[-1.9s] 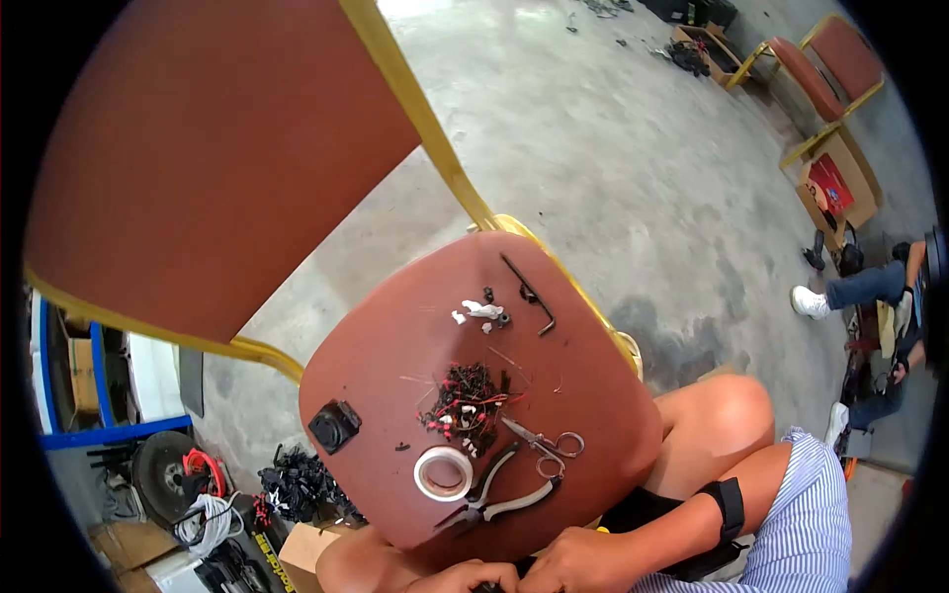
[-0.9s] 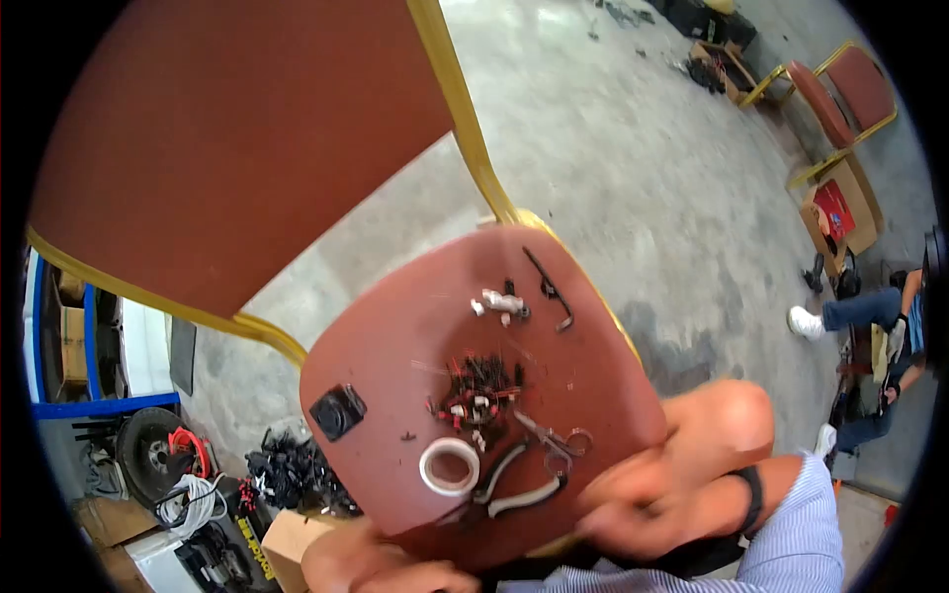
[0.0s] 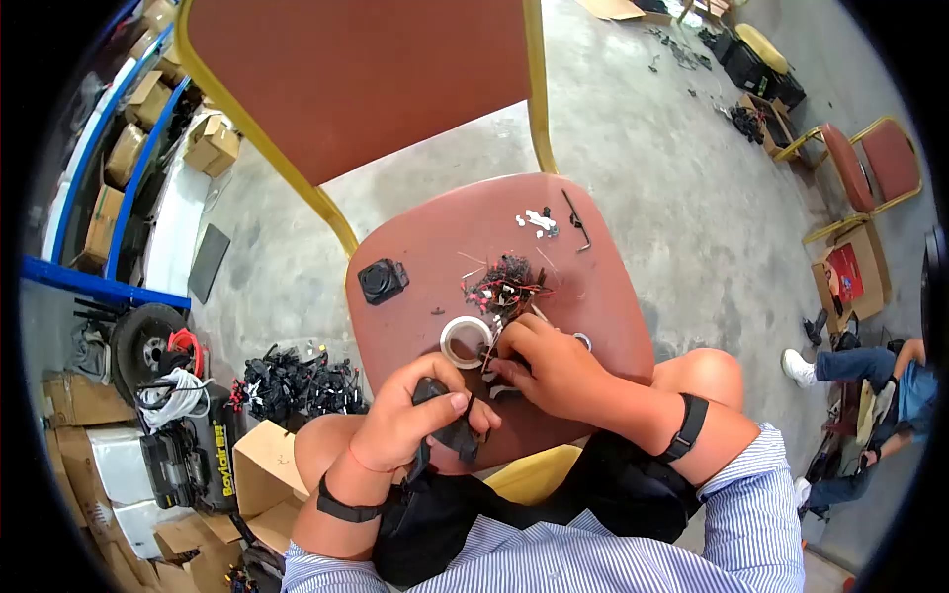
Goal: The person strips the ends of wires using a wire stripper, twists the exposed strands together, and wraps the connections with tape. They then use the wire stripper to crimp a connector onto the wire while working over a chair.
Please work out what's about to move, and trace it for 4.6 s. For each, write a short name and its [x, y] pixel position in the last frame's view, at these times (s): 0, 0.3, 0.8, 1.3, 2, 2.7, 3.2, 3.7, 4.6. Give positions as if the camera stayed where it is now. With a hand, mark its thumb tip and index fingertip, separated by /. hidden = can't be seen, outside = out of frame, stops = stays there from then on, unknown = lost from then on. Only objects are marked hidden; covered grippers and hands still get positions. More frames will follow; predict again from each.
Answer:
yellow-handled wire stripper: [512, 338] [508, 334] [539, 371] [564, 351] [522, 327] [533, 325] [530, 344] [527, 356] [532, 393]
black electronic device with wire: [445, 415] [460, 413] [446, 381] [467, 374] [493, 398] [463, 367] [468, 372] [461, 373] [474, 395]
left hand: [462, 396]/[458, 399] [476, 390]/[473, 392] [452, 353]/[453, 353] [471, 375]/[476, 341] [491, 403]/[500, 371] [472, 354]/[473, 335] [489, 365]/[478, 305] [486, 373]/[478, 308] [503, 407]/[502, 352]
right hand: [499, 371]/[507, 353] [499, 352]/[520, 345] [564, 396]/[570, 346] [602, 370]/[600, 346] [541, 357]/[524, 337] [577, 364]/[545, 313] [567, 367]/[538, 319] [565, 375]/[536, 328] [533, 416]/[533, 388]

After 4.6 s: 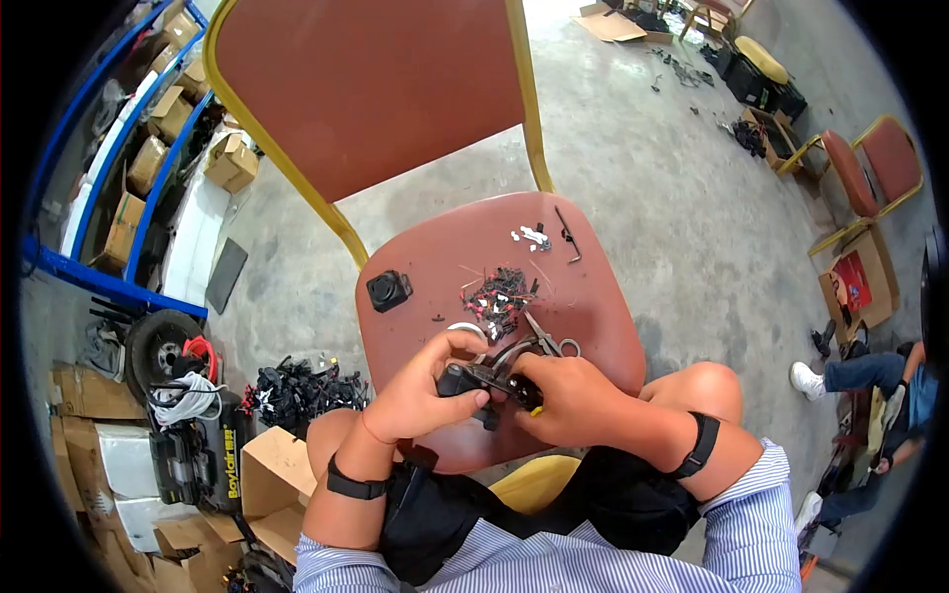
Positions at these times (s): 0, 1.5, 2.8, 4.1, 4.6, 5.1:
yellow-handled wire stripper: [519, 390] [536, 385] [501, 435] [511, 462] [489, 444] [491, 459]
black electronic device with wire: [463, 387] [478, 382] [424, 430] [449, 467] [434, 450] [418, 460]
left hand: [489, 399]/[488, 349] [496, 404]/[496, 372] [442, 453]/[455, 435] [470, 486]/[471, 476] [450, 463]/[460, 451] [432, 463]/[441, 460]
right hand: [519, 412]/[520, 385] [510, 394]/[513, 366] [470, 438]/[460, 403] [502, 488]/[491, 452] [483, 467]/[473, 440] [481, 486]/[470, 457]

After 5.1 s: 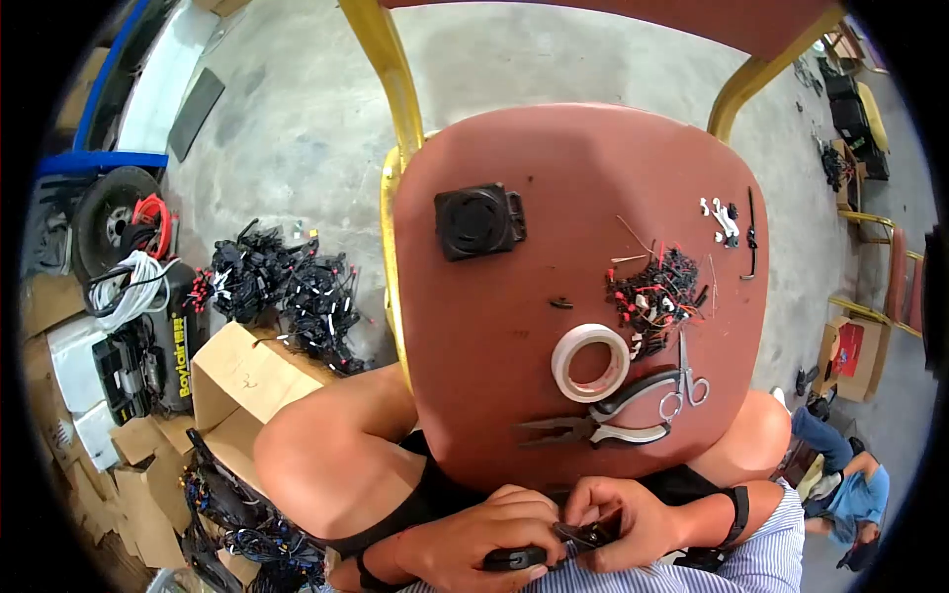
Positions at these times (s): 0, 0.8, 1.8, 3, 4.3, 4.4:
yellow-handled wire stripper: [593, 535] [589, 564] [659, 433] [718, 409] [741, 419] [739, 420]
black electronic device with wire: [517, 559] [501, 585] [459, 581] [681, 566] [622, 475] [636, 475]
left hand: [549, 576]/[551, 560] outside outside/[487, 591] [694, 564]/[715, 537] [663, 470]/[678, 443] [669, 467]/[692, 440]
right hand: [576, 565]/[565, 527] [570, 590]/[569, 547] [635, 428]/[658, 387] [745, 373]/[733, 352] [710, 447]/[704, 418] [709, 448]/[701, 420]

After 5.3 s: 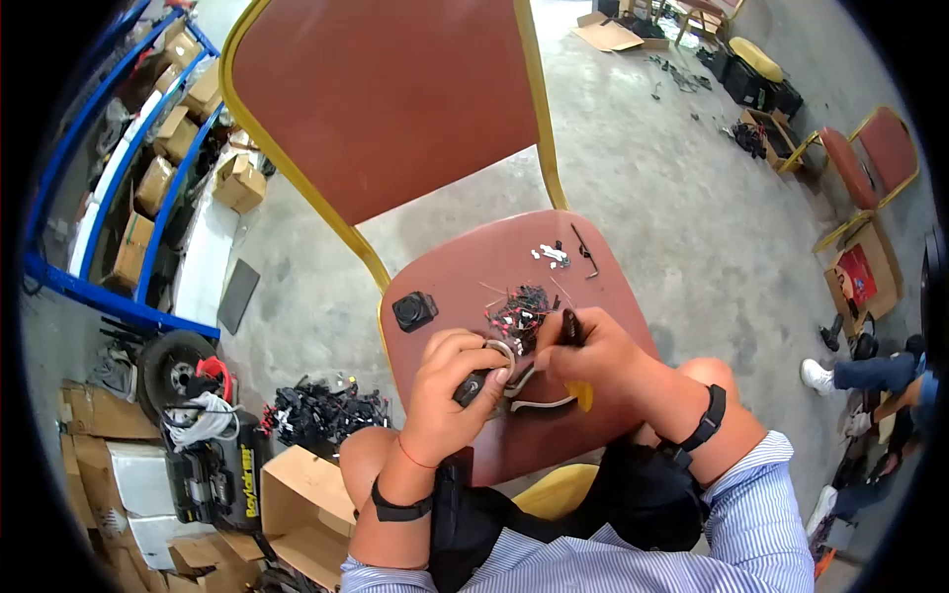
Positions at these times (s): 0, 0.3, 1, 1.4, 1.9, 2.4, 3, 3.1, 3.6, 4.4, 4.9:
yellow-handled wire stripper: [575, 350] [581, 325] [576, 366] [585, 379] [562, 377] [552, 366] [546, 364] [549, 366] [561, 354] [591, 307] [563, 297]
black electronic device with wire: [470, 388] [457, 377] [485, 395] [498, 404] [487, 389] [481, 384] [473, 375] [475, 373] [474, 376] [458, 375] [478, 381]
left hand: [503, 373]/[499, 361] [490, 357]/[487, 351] [517, 378]/[513, 371] [532, 389]/[527, 379] [519, 375]/[510, 367] [508, 377]/[498, 364] [503, 372]/[500, 359] [503, 372]/[502, 358] [511, 369]/[505, 358] [490, 361]/[487, 355] [509, 370]/[512, 361]
right hand: [537, 358]/[540, 361] [544, 317]/[534, 319] [531, 376]/[528, 373] [547, 373]/[545, 372] [520, 375]/[527, 367] [509, 372]/[518, 363] [508, 364]/[512, 359] [509, 362]/[513, 357] [523, 346]/[526, 349] [550, 314]/[558, 312] [540, 307]/[556, 294]

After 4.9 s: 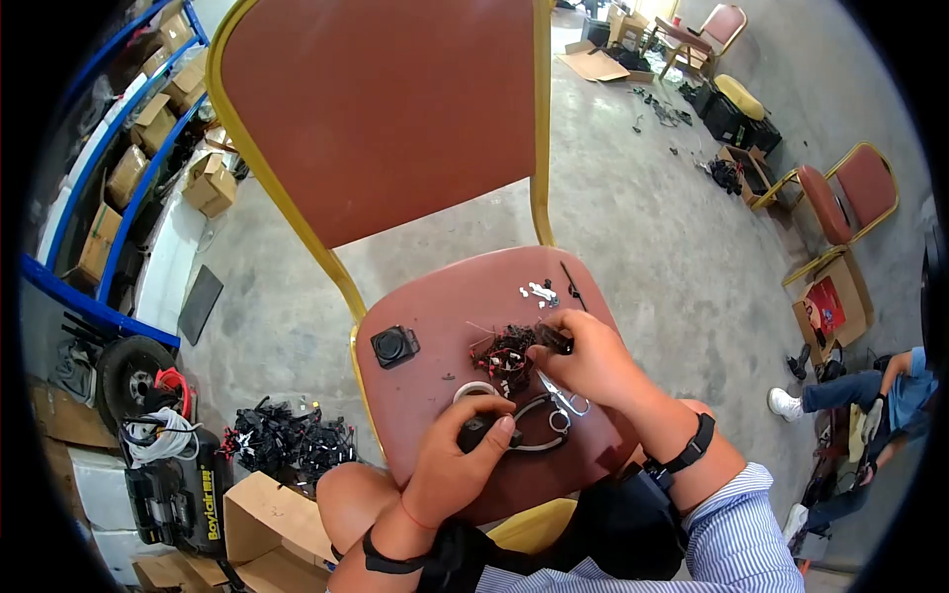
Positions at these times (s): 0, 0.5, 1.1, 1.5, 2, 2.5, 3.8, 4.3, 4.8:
yellow-handled wire stripper: [558, 342] [612, 338] [561, 402] [545, 414] [543, 419] [530, 425] [531, 422] [534, 412] [528, 395]
black electronic device with wire: [474, 433] [475, 441] [481, 461] [477, 454] [475, 459] [487, 449] [484, 450] [476, 422] [475, 428]
left hand: [509, 423]/[509, 412] [510, 434]/[509, 424] [447, 418]/[483, 427] [436, 404]/[483, 426] [430, 410]/[475, 422] [450, 402]/[486, 414] [452, 395]/[488, 406] [506, 416]/[488, 410] [503, 418]/[482, 419]
right hand: [534, 353]/[549, 339] [603, 352]/[578, 328] [556, 425]/[531, 390] [544, 431]/[522, 410] [547, 436]/[522, 405] [546, 443]/[512, 410] [529, 442]/[528, 411] [529, 427]/[534, 404] [525, 411]/[517, 387]

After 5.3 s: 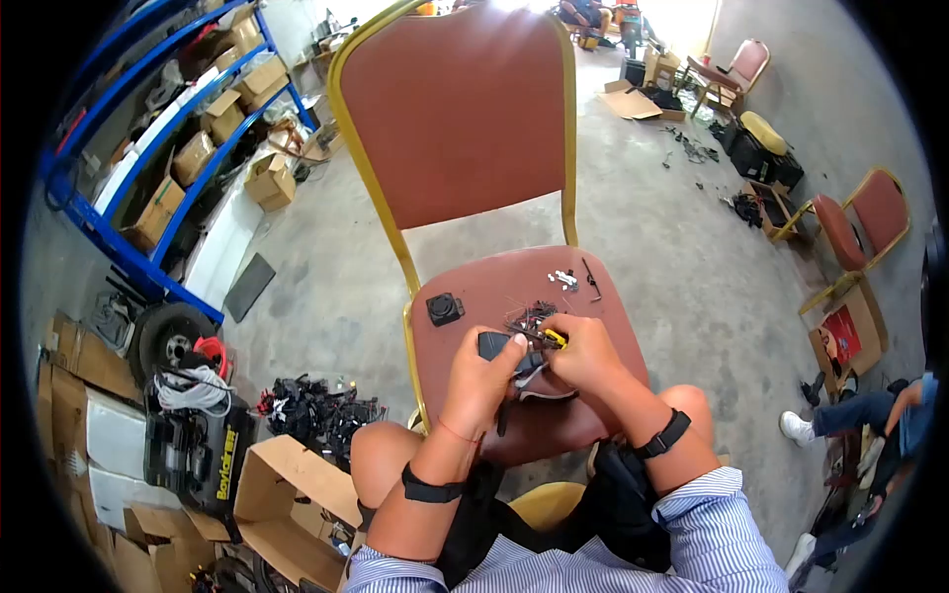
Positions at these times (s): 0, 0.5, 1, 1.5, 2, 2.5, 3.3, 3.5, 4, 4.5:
yellow-handled wire stripper: [547, 337] [533, 344] [548, 363] [535, 416] [545, 493] [543, 541] [612, 403] [531, 395] [579, 333] [573, 320]
black electronic device with wire: [503, 350] [494, 375] [499, 385] [489, 413] [500, 487] [492, 540] [427, 520] [410, 514] [508, 337] [494, 344]
left hand: [523, 334]/[508, 344] [494, 350]/[497, 357] [514, 374]/[499, 370] [512, 418]/[499, 399] [528, 499]/[518, 484] [525, 544]/[506, 537] [407, 558]/[396, 558] [426, 507]/[412, 498] [516, 313]/[510, 313] [505, 329]/[497, 329]
right hand: [549, 348]/[541, 330] [534, 358]/[524, 344] [541, 377]/[539, 359] [530, 440]/[530, 408] [549, 519]/[532, 512] [550, 563]/[534, 554] [540, 480]/[534, 477] [523, 412]/[537, 401] [567, 335]/[583, 341] [561, 321]/[586, 326]

